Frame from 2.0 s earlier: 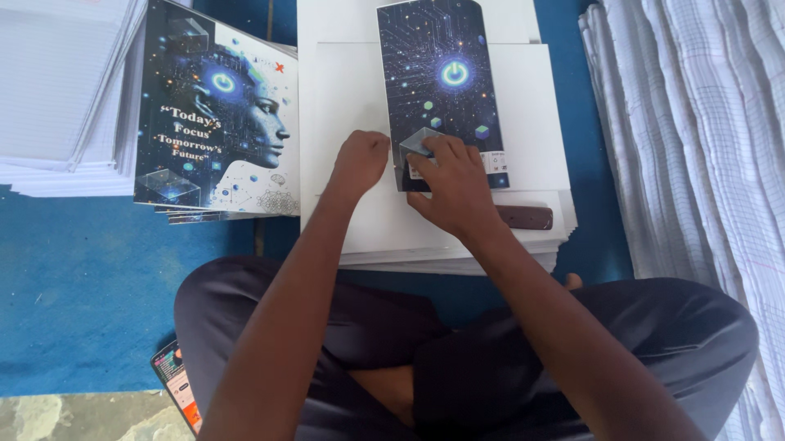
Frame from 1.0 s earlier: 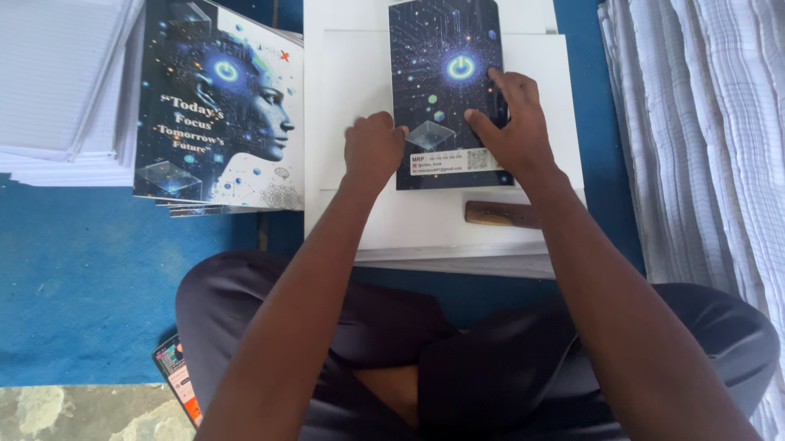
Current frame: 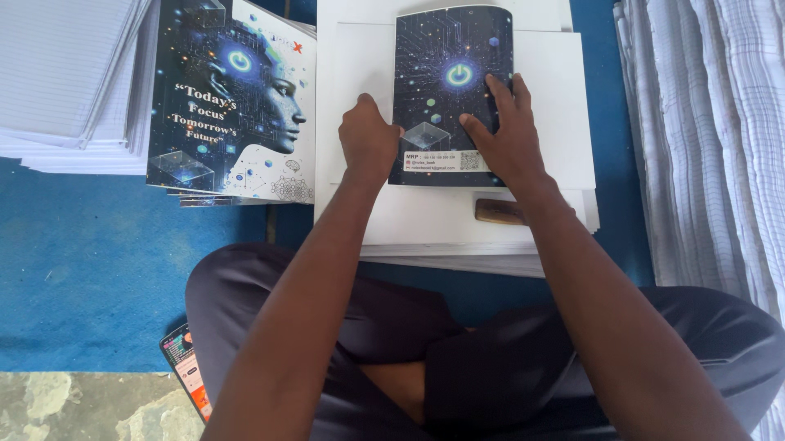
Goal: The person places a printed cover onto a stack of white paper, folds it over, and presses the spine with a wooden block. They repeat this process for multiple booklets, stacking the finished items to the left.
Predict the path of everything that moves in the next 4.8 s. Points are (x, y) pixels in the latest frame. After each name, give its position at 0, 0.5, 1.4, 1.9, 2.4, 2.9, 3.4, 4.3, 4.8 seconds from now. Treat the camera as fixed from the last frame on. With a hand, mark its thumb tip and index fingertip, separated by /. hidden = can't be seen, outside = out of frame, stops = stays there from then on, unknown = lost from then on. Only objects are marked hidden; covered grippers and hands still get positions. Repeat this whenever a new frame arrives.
brown wooden block: (514, 212) (514, 212) (514, 212) (514, 212) (514, 212) (514, 212) (514, 212) (524, 172) (512, 170)
left hand: (401, 131)/(378, 120) (395, 131)/(378, 122) (384, 128)/(389, 107) (397, 136)/(401, 128) (424, 162)/(413, 131) (432, 170)/(416, 130) (432, 170)/(422, 127) (431, 171)/(419, 129) (428, 172)/(441, 114)
right hand: (465, 120)/(492, 78) (458, 121)/(486, 78) (456, 127)/(477, 88) (454, 128)/(477, 96) (451, 130)/(473, 97) (464, 120)/(480, 100) (513, 218)/(527, 193) (522, 177)/(509, 144) (506, 183)/(501, 151)

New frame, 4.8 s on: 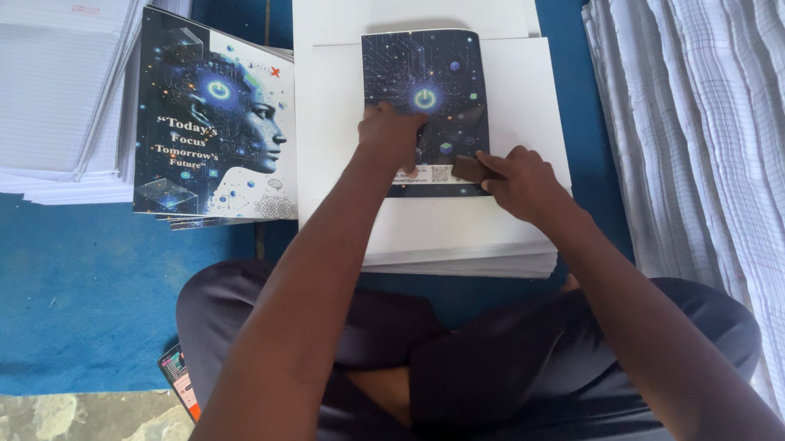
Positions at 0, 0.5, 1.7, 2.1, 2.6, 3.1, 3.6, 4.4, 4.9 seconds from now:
brown wooden block: (486, 174) (491, 131) (494, 63) (492, 51) (496, 71) (500, 114) (497, 163) (505, 202) (502, 213)
right hand: (487, 186)/(480, 155) (488, 146)/(488, 116) (488, 75)/(502, 51) (490, 66)/(501, 45) (495, 87)/(502, 60) (502, 129)/(502, 100) (497, 175)/(493, 146) (491, 205)/(486, 198) (478, 230)/(483, 220)

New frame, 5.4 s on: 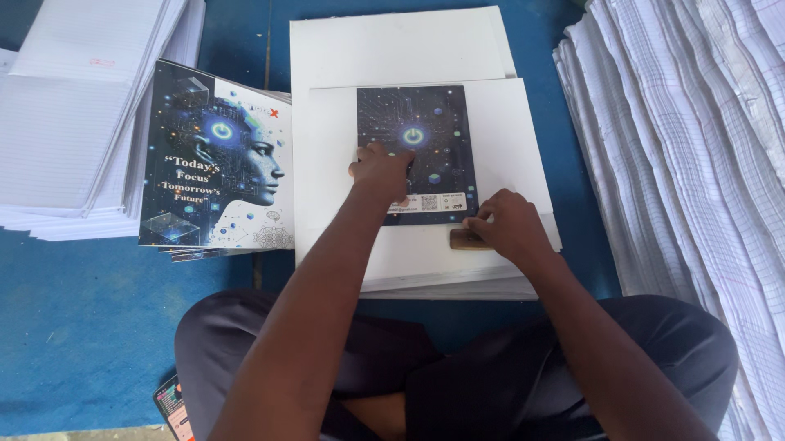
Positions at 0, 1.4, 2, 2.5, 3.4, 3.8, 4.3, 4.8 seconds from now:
dark blue printed booklet cover: (416, 153) (415, 149) (376, 125) (254, 125) (211, 154) stops
left hand: (405, 206)/(411, 154) (432, 234)/(440, 180) (381, 181)/(388, 150) (237, 186)/(242, 173) (211, 214)/(141, 226) (249, 202)/(198, 182) (334, 213)/(315, 187) (327, 206)/(304, 182)
right hand: (465, 223)/(482, 226) (476, 192)/(470, 189) (474, 188)/(468, 182) (466, 200)/(462, 189) (460, 203)/(461, 192) (462, 202)/(464, 190) (507, 189)/(539, 174) (509, 193)/(528, 184)

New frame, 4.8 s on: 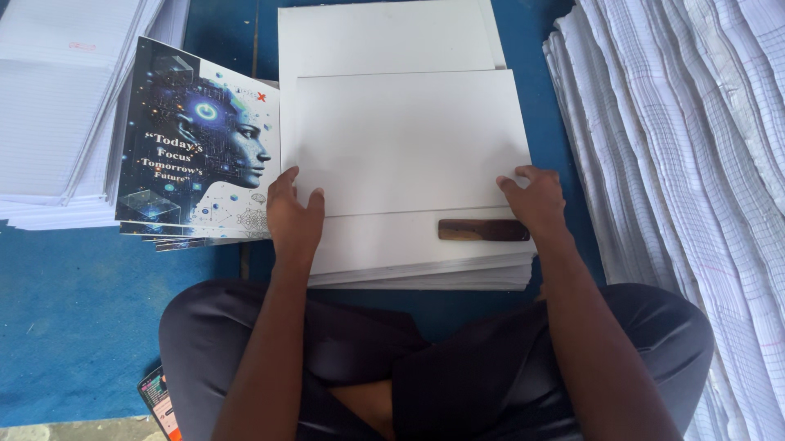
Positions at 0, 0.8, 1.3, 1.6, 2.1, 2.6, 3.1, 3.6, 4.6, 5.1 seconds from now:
dark blue printed cover with white inside: (411, 142) (410, 141) (413, 138) (418, 138) (439, 138) (458, 135) (461, 133) (435, 115) (400, 116) (405, 131)
left hand: (318, 193)/(295, 169) (313, 195)/(291, 171) (316, 194)/(295, 170) (292, 172)/(282, 167) (326, 169)/(320, 161) (361, 166)/(350, 158) (366, 167)/(357, 160) (369, 171)/(372, 159) (376, 150)/(367, 170) (380, 165)/(349, 139)
right hand: (499, 181)/(517, 173) (510, 179)/(535, 174) (528, 167)/(541, 156) (545, 162)/(544, 156) (560, 150)/(564, 138) (528, 137)/(540, 125) (451, 182)/(474, 130) (408, 208)/(412, 155) (408, 146)/(416, 112) (432, 134)/(454, 96)

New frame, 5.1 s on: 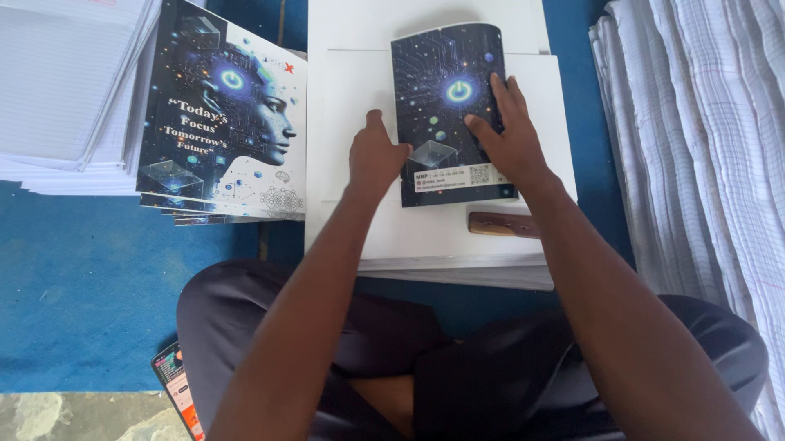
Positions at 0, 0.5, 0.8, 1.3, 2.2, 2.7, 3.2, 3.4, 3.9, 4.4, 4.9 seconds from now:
brown wooden block: (512, 225) (512, 225) (512, 225) (512, 225) (512, 225) (512, 225) (512, 225) (512, 225) (513, 228) (502, 181) (511, 145)
left hand: (408, 148)/(377, 118) (403, 146)/(375, 128) (401, 147)/(376, 129) (394, 146)/(377, 134) (402, 150)/(403, 138) (431, 177)/(415, 143) (432, 181)/(438, 127) stops
right hand: (469, 119)/(496, 79) (464, 121)/(493, 80) (462, 123)/(493, 82) (458, 126)/(488, 84) (456, 132)/(483, 99) (453, 136)/(483, 104) (494, 151)/(495, 132) (502, 195)/(514, 194) (525, 243)/(524, 223) (511, 197)/(502, 165) (517, 158)/(516, 128)

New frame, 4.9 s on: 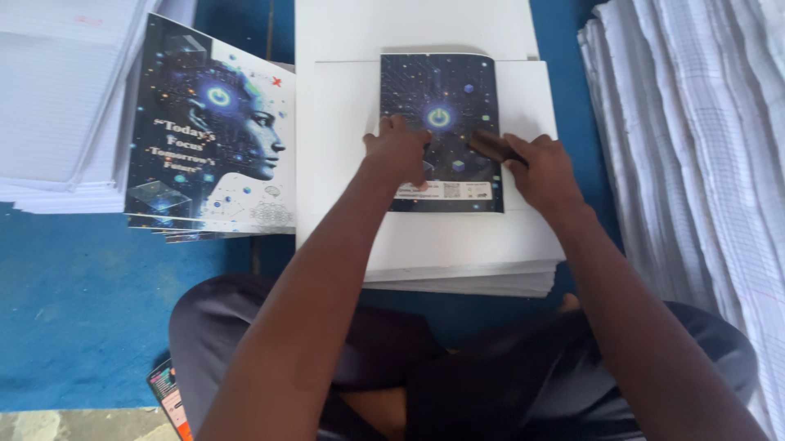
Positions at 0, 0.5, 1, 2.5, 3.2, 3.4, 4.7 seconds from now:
dark blue printed cover with white inside: (440, 132) (441, 136) (441, 136) (441, 137) (442, 136) (443, 135) (406, 111)
brown wooden block: (502, 151) (505, 103) (503, 73) (499, 213) (503, 238) stops
left hand: (423, 192)/(430, 138) (423, 194)/(430, 137) (426, 193)/(430, 137) (425, 192)/(430, 135) (425, 194)/(429, 133) (425, 194)/(429, 132) (406, 177)/(412, 145)
right hand: (508, 164)/(506, 134) (510, 120)/(513, 91) (506, 91)/(513, 66) (504, 215)/(495, 202) (500, 235)/(498, 232) (513, 205)/(514, 196) (488, 179)/(483, 182)

